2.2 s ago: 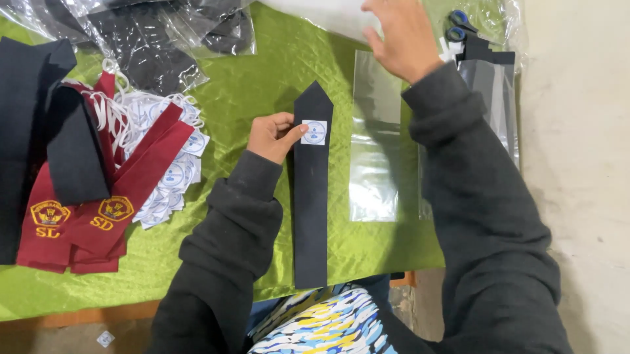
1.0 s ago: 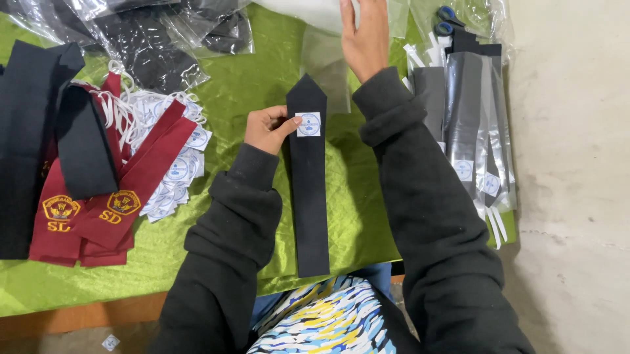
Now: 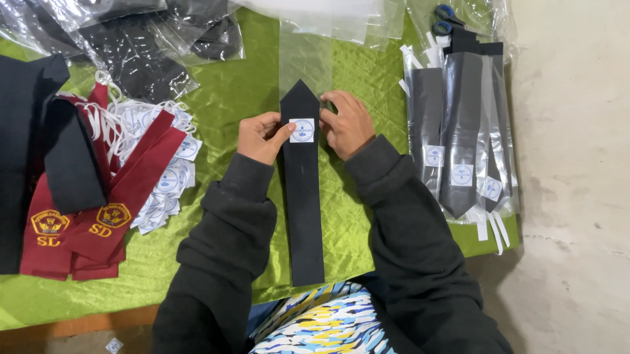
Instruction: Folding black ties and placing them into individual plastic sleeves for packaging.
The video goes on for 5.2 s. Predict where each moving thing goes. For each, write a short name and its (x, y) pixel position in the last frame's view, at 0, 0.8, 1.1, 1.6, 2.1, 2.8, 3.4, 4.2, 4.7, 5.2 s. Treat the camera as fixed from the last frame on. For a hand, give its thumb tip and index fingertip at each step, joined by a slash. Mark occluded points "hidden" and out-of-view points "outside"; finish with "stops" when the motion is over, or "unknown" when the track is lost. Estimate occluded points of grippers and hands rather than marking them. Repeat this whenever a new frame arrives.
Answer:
right hand: (319, 121)/(323, 117) (330, 99)/(337, 79) (322, 112)/(322, 95) (319, 115)/(323, 106) (319, 112)/(317, 110) (320, 118)/(321, 104) (319, 110)/(321, 114) (320, 110)/(326, 114) (322, 105)/(322, 109) (326, 97)/(321, 97)

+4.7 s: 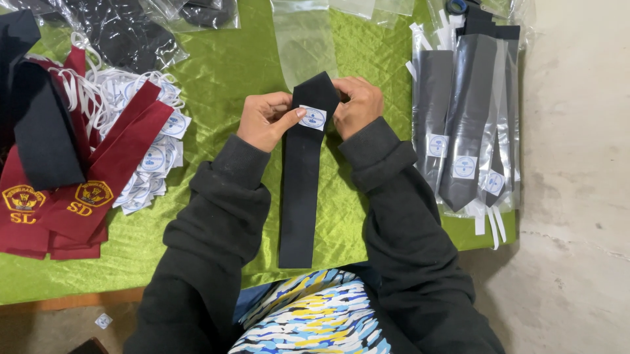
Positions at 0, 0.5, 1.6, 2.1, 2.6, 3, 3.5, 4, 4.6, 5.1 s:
clear plastic sleeve: (304, 41) (310, 35) (310, 39) (310, 36) (303, 26) (302, 26) (301, 29) (302, 33) (307, 34) (301, 33)
left hand: (305, 105)/(307, 107) (299, 103)/(303, 97) (303, 110)/(300, 87) (298, 104)/(276, 61) (293, 101)/(283, 58) (296, 101)/(277, 57) (296, 102)/(285, 69) (299, 101)/(285, 71) (290, 94)/(286, 76) (291, 94)/(285, 78)
right hand: (324, 85)/(324, 90) (329, 76)/(324, 76) (326, 82)/(322, 72) (323, 85)/(319, 77) (317, 88)/(311, 79) (319, 88)/(313, 80) (319, 91)/(315, 83) (320, 88)/(322, 85) (318, 101)/(335, 92) (319, 96)/(328, 72)

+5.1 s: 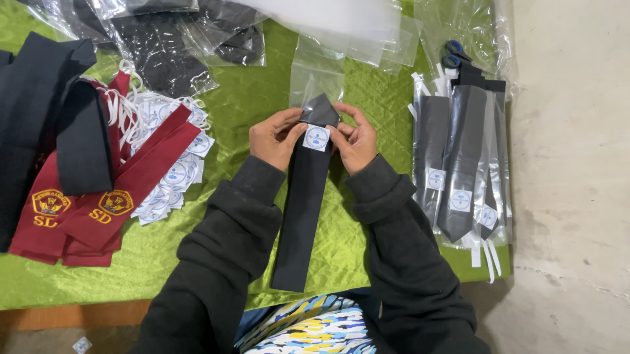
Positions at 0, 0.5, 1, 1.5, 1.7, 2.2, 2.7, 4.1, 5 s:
clear plastic sleeve: (318, 72) (315, 74) (312, 70) (306, 73) (307, 73) (304, 75) (305, 77) (304, 71) (305, 76)
left hand: (306, 123)/(301, 109) (294, 117)/(282, 90) (293, 124)/(288, 92) (293, 128)/(304, 96) (291, 130)/(309, 108) (287, 129)/(309, 106) (300, 121)/(307, 107) (293, 118)/(279, 83) (309, 126)/(305, 111)
right hand: (329, 127)/(338, 107) (324, 132)/(323, 121) (322, 131)/(333, 100) (322, 132)/(339, 102) (321, 134)/(336, 103) (322, 137)/(336, 105) (321, 136)/(333, 107) (317, 141)/(341, 101) (322, 135)/(344, 99)

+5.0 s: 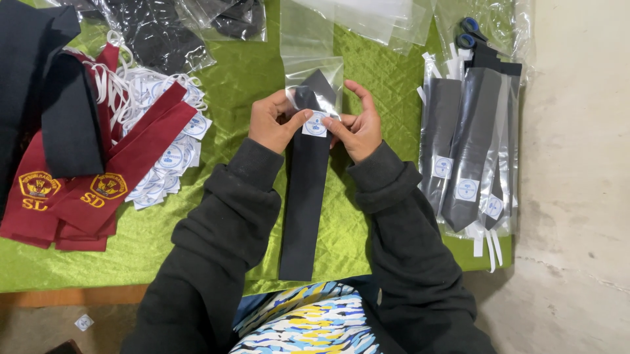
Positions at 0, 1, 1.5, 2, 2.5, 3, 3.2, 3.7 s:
black tie with white logo label: (305, 176) (306, 180) (307, 167) (307, 166) (316, 172) (318, 165) (319, 162) (317, 172)
clear plastic sleeve: (309, 57) (306, 59) (302, 52) (301, 53) (305, 61) (301, 62) (302, 65) (298, 71)
left hand: (312, 111)/(308, 95) (306, 109)/(306, 106) (305, 107)/(297, 82) (296, 107)/(292, 81) (315, 121)/(314, 104) (318, 125)/(312, 96) (320, 132)/(319, 107) (315, 114)/(302, 132)
right hand: (326, 121)/(350, 83) (317, 130)/(344, 83) (317, 133)/(339, 87) (319, 140)/(338, 92) (325, 147)/(343, 102) (325, 158)/(344, 106) (325, 158)/(345, 106) (320, 169)/(331, 114)

